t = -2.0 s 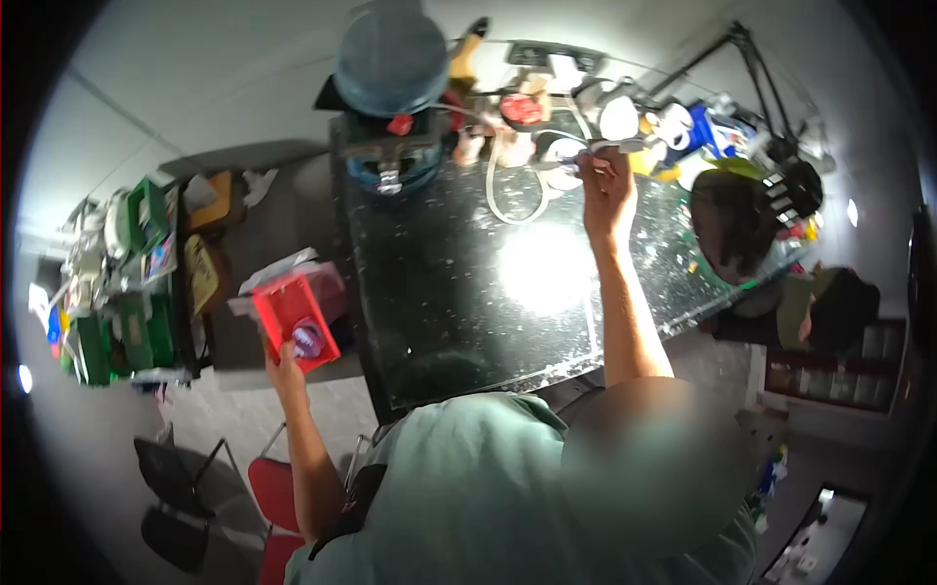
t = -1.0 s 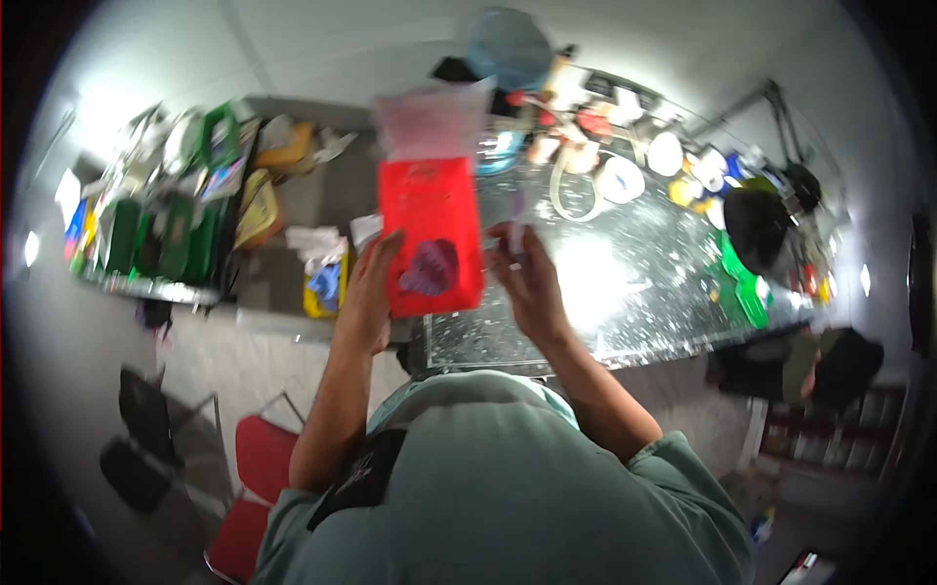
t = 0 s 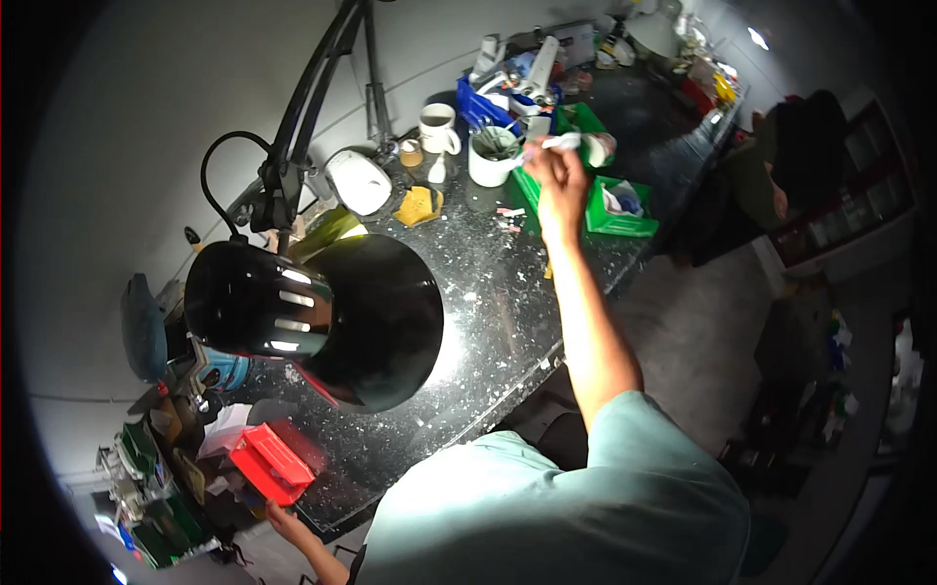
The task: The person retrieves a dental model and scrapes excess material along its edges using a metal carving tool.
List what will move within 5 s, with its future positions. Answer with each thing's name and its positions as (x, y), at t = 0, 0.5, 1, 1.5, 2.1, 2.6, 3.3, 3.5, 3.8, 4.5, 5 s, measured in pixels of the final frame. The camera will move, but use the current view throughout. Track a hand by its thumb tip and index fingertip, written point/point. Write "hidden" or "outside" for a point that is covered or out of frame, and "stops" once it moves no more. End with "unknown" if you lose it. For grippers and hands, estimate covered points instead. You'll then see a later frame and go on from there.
white toothbrush: (545, 146) (492, 129) hidden hidden hidden hidden hidden hidden hidden hidden hidden
blue upper dental model: (279, 483) (279, 481) (279, 480) (279, 480) (293, 463) (271, 489) (413, 435) stops
blue lower dental model: hidden hidden hidden hidden hidden (281, 502) (424, 444) stops
left hand: (266, 500)/(270, 497) (302, 519)/(284, 522) (464, 580)/(455, 574) (295, 498)/(277, 487) (293, 461)/(280, 440) (281, 496)/(253, 486) (430, 464)/(390, 466) (490, 494)/(471, 496) (541, 487)/(533, 486) (447, 484)/(441, 474) (415, 438)/(404, 423)
right hand: (538, 151)/(537, 143) (492, 137)/(494, 134) (546, 463)/(542, 455) (559, 495)/(570, 483) (550, 535)/(558, 525) (598, 494)/(606, 484) (652, 394)/(651, 384) (665, 378)/(665, 369) (670, 365)/(668, 358) (573, 421)/(576, 417) (471, 414)/(473, 402)

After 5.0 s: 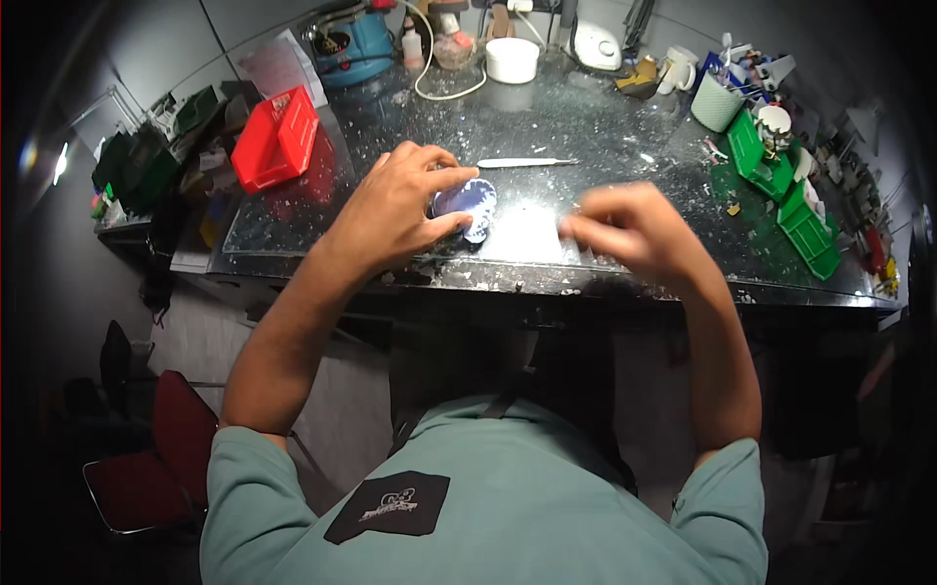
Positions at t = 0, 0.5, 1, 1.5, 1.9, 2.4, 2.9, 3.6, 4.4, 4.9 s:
blue upper dental model: (463, 202) (424, 59) (449, 109) (448, 112) (452, 113) (464, 114) (461, 112) (484, 114) (464, 107) (443, 119)
metal scalpel: (524, 162) (517, 158) (530, 155) (539, 130) (555, 104) (586, 121) (611, 105) (588, 132) (593, 131) (595, 138)
small scalpel blade: (565, 161) hidden hidden hidden hidden hidden hidden (531, 104) stops
left hand: (459, 215)/(471, 175) (420, 53)/(431, 51) (429, 87)/(472, 93) (425, 83)/(469, 95) (430, 86)/(473, 98) (446, 85)/(491, 99) (436, 80)/(486, 98) (462, 86)/(505, 101) (439, 72)/(494, 102) (420, 76)/(470, 116)
right hand: (568, 234)/(576, 238) (533, 167)/(532, 156) (550, 161)/(548, 151) (561, 141)/(558, 130) (566, 117)/(568, 110) (575, 120)/(569, 119) (579, 99)/(565, 111) (558, 132)/(554, 108) (554, 126)/(555, 107) (556, 132)/(557, 117)

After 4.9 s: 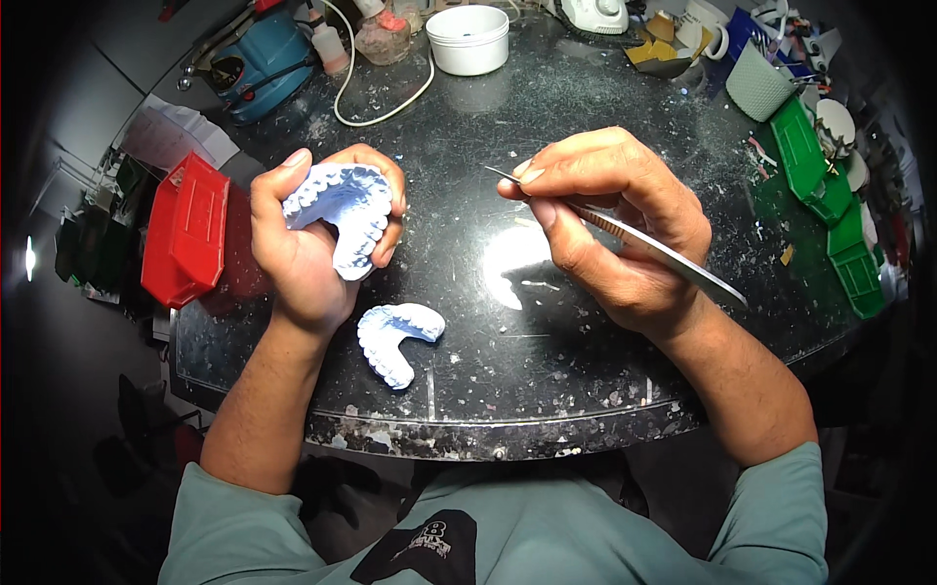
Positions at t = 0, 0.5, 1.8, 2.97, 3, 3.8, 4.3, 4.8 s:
blue upper dental model: (343, 209) (397, 206) (429, 279) (360, 178) stops
metal scalpel: (618, 231) (606, 238) (616, 269) (523, 196) (510, 191) (520, 134) (546, 154) (570, 149)
small scalpel blade: (498, 173) (464, 188) (499, 245) hidden hidden (576, 64) (605, 92) (622, 81)
left hand: (282, 148)/(385, 192) (327, 132)/(456, 159) (339, 174)/(471, 225) (347, 162)/(335, 156) (346, 159)/(327, 152) (496, 175)/(498, 203) (529, 196)/(521, 224) (552, 197)/(546, 226)
right hand: (541, 209)/(542, 188) (534, 229)/(517, 195) (551, 262)/(538, 243) (528, 179)/(529, 149) (521, 192)/(531, 164) (614, 105)/(585, 105) (601, 120)/(573, 117) (621, 119)/(586, 104)

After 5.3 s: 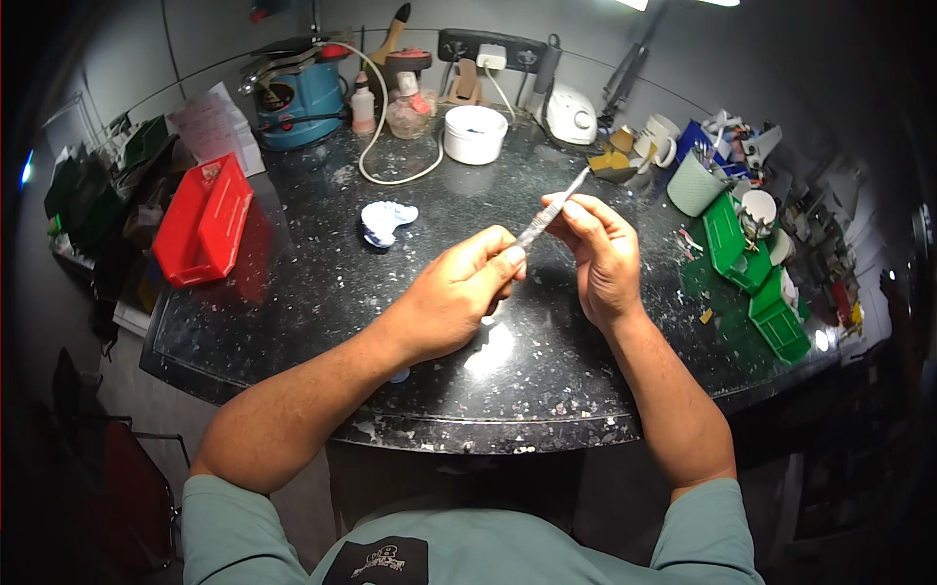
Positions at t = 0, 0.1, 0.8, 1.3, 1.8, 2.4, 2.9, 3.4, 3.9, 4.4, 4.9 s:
metal scalpel: (537, 224) (536, 226) (532, 236) (351, 134) (464, 168) (512, 213) stops
white round bowl: (474, 135) (474, 135) (474, 135) (468, 135) (523, 300) (543, 330) (540, 328) (541, 326) (540, 326) stops
small scalpel blade: (577, 181) (577, 182) (568, 200) (478, 158) (531, 341) hidden hidden hidden hidden hidden hidden
left hand: (519, 254)/(516, 280) (516, 254)/(513, 280) (521, 261)/(513, 281) (387, 141)/(390, 164) (513, 242)/(460, 220) (516, 290)/(488, 271) (517, 288)/(495, 271) (518, 289)/(494, 270) (517, 287)/(494, 271) (513, 280)/(490, 266) (512, 279)/(485, 267)
right hand: (571, 208)/(552, 197) (572, 205)/(550, 197) (571, 206)/(553, 211) (485, 161)/(487, 154) (554, 361)/(557, 347) (573, 339)/(569, 312) (559, 306)/(557, 297) (560, 305)/(556, 297) (558, 317)/(548, 308) (550, 310)/(546, 303) (565, 316)/(570, 299)

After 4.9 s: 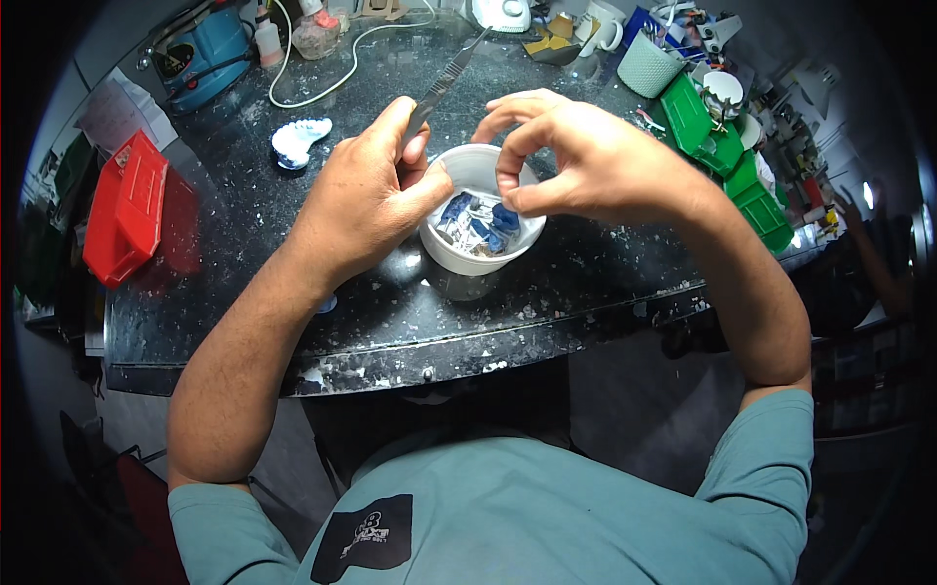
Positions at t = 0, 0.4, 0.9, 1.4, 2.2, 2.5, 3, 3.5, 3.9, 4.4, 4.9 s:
blue upper dental model: (299, 142) (299, 142) (299, 142) (299, 142) (299, 142) (299, 142) (299, 142) (299, 142) (299, 142) (299, 142) (316, 122)
metal scalpel: (435, 94) (384, 87) (363, 63) (378, 72) (393, 67) (392, 63) (391, 70) (314, 33) (439, 100) (456, 114) (523, 101)
white round bowl: (480, 211) (478, 211) (478, 211) (478, 211) (478, 211) (478, 211) (478, 211) (484, 102) (461, 60) stops
small scalpel blade: hidden (491, 140) (465, 154) (488, 67) outside outside (419, 10) outside outside (399, 32) (443, 73)
left hand: (445, 170)/(409, 161) (442, 129)/(401, 135) (448, 135)/(380, 126) (430, 100)/(398, 130) (370, 87)/(358, 163) (365, 86)/(357, 164) (370, 83)/(353, 161) (333, 54)/(341, 105) (430, 117)/(417, 137) (441, 123)/(423, 131) (320, 120)/(308, 113)
right hand: (516, 202)/(519, 184) (524, 163)/(504, 167) (507, 157)/(492, 138) (498, 86)/(491, 77) outside outside outside (499, 73)/(514, 58) (438, 117)/(453, 103) (453, 118)/(446, 88) (473, 89)/(470, 74)

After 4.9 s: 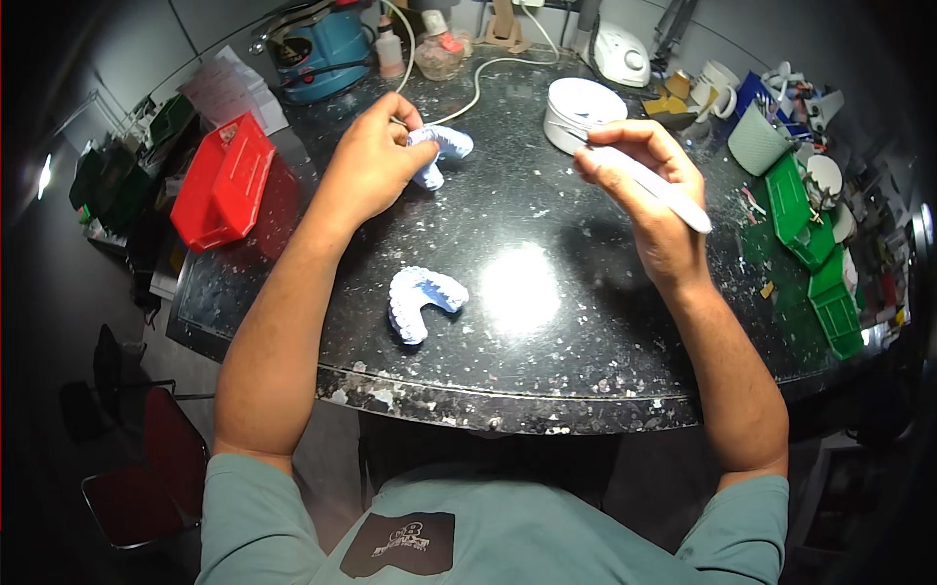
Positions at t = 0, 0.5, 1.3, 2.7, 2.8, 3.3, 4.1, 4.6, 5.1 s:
blue upper dental model: (436, 151) (502, 175) (503, 189) (508, 192) (506, 193) (503, 192) (515, 194) (504, 198) (502, 199)
metal scalpel: (641, 177) (630, 191) (625, 278) (624, 286) (625, 282) (628, 276) (607, 301) (613, 298) (615, 298)
small scalpel blade: (568, 133) (541, 140) (546, 197) (551, 196) (552, 193) (547, 193) (532, 213) stops
left hand: (439, 149)/(428, 138) (467, 138)/(545, 144) (542, 206)/(555, 152) (551, 206)/(547, 139) (548, 208)/(549, 140) (543, 202)/(546, 144) (536, 222)/(549, 139) (514, 216)/(544, 165) (496, 215)/(539, 165)
right hand: (595, 156)/(594, 139) (584, 184)/(577, 151) (569, 249)/(584, 216) (560, 277)/(584, 227) (563, 269)/(584, 222) (567, 244)/(581, 210) (551, 280)/(564, 236) (556, 270)/(567, 235) (560, 257)/(561, 228)

